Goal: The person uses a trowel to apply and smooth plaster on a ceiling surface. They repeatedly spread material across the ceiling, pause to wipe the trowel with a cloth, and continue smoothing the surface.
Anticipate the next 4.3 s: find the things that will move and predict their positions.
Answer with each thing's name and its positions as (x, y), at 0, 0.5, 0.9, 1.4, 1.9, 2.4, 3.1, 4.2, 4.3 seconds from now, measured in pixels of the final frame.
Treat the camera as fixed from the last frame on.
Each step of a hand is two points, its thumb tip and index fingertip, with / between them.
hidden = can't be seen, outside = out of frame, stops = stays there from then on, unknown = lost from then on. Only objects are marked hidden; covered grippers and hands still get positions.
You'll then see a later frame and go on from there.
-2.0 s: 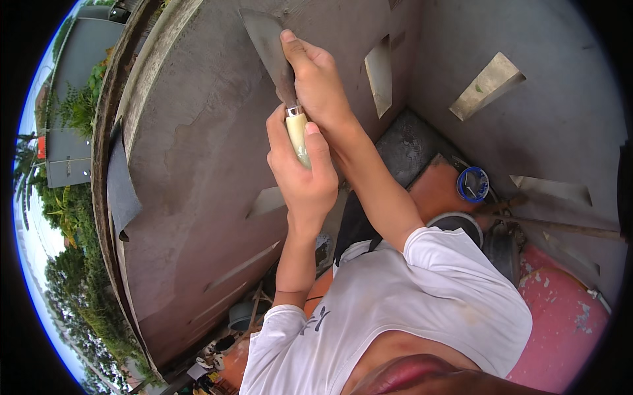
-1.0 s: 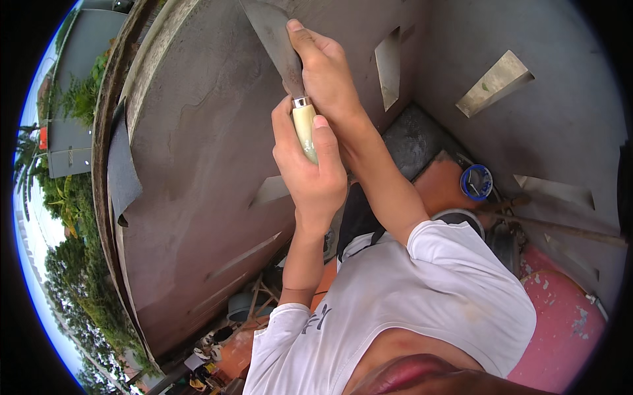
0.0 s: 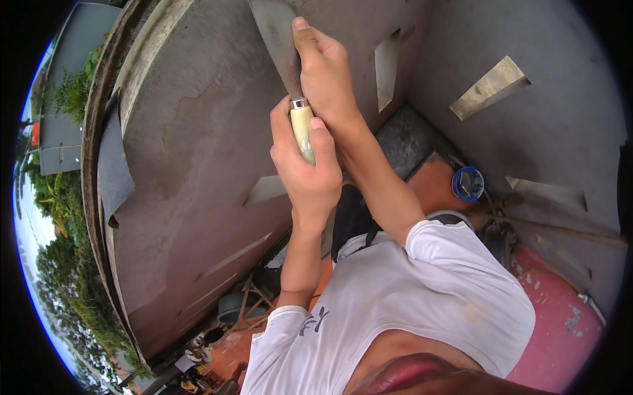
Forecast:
metal scraper trowel with cream handle: (292, 77) (290, 85) (289, 88) (308, 66) (312, 71) (314, 65) (324, 61) (375, 227) (374, 232)
left hand: (319, 114)/(305, 94) (319, 124)/(304, 105) (316, 128)/(301, 113) (332, 110)/(316, 96) (343, 112)/(318, 97) (341, 105)/(322, 87) (351, 96)/(329, 75) (368, 244)/(367, 233) (367, 247)/(366, 235)
right hand: (302, 14)/(302, 55) (294, 21)/(301, 63) (295, 25)/(301, 67) (318, 8)/(319, 47) (315, 8)/(321, 49) (315, 7)/(320, 48) (322, 7)/(329, 44) (396, 214)/(393, 216) (400, 220)/(397, 222)

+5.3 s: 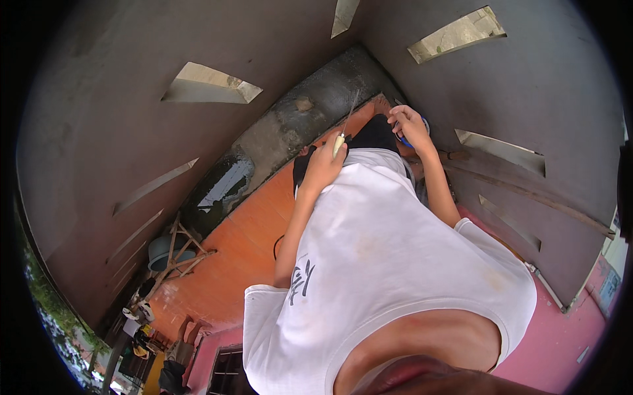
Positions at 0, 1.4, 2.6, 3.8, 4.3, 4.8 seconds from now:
metal scraper trowel with cream handle: (346, 122) (375, 42) outside outside outside outside
left hand: (344, 145)/(339, 132) (400, 60)/(380, 58) (431, 7)/outside outside outside outside
right hand: (397, 113)/(391, 112) outside outside outside outside outside

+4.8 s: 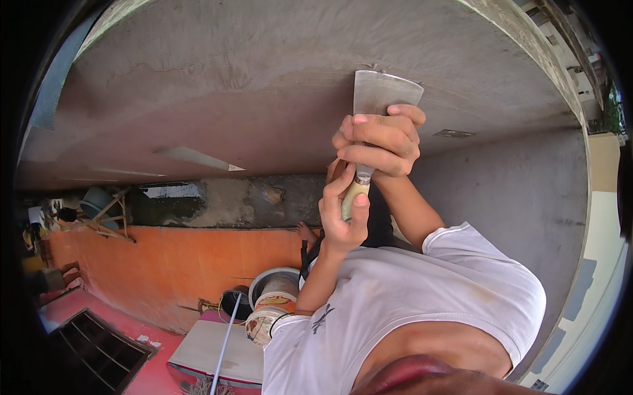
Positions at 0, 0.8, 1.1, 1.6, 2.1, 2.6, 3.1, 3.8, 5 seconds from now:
metal scraper trowel with cream handle: (373, 142) (366, 144) (363, 136) (357, 125) (363, 138) (356, 139) (363, 140) (335, 139) (332, 142)
left hand: (361, 197)/(349, 167) (353, 196)/(340, 167) (348, 186)/(338, 159) (345, 179)/(332, 147) (359, 197)/(342, 166) (347, 194)/(336, 168) (360, 197)/(346, 163) (350, 199)/(325, 163) (336, 201)/(335, 179)
right hand: (340, 123)/(340, 150) (333, 120)/(333, 149) (327, 117)/(331, 141) (326, 95)/(328, 132) (316, 119)/(335, 147) (321, 115)/(315, 147) (325, 119)/(328, 152) (291, 135)/(304, 154) (291, 121)/(294, 153)

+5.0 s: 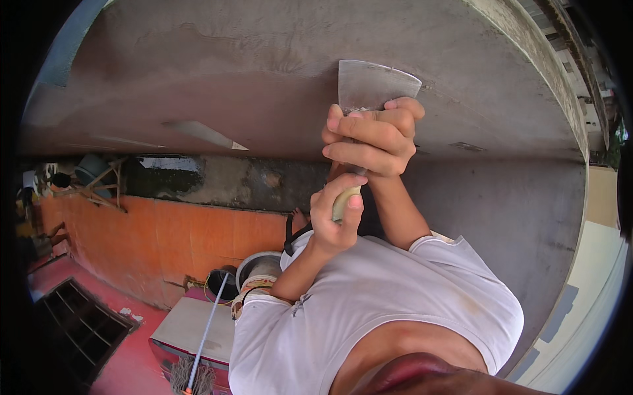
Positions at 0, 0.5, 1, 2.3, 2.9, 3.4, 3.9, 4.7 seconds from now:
metal scraper trowel with cream handle: (365, 140) (366, 146) (353, 121) (357, 147) (326, 123) (316, 103) (303, 174) (252, 258)
left hand: (358, 197)/(359, 175) (358, 202)/(361, 183) (349, 177)/(352, 152) (350, 201)/(351, 177) (326, 190)/(329, 165) (316, 183)/(318, 155) (299, 209)/(300, 191) (267, 287)/(259, 266)
right hand: (330, 114)/(330, 146) (329, 122)/(331, 154) (299, 90)/(317, 124) (315, 122)/(326, 155) (274, 108)/(290, 141) (259, 86)/(274, 128) (305, 170)/(291, 162) (289, 107)/(302, 73)

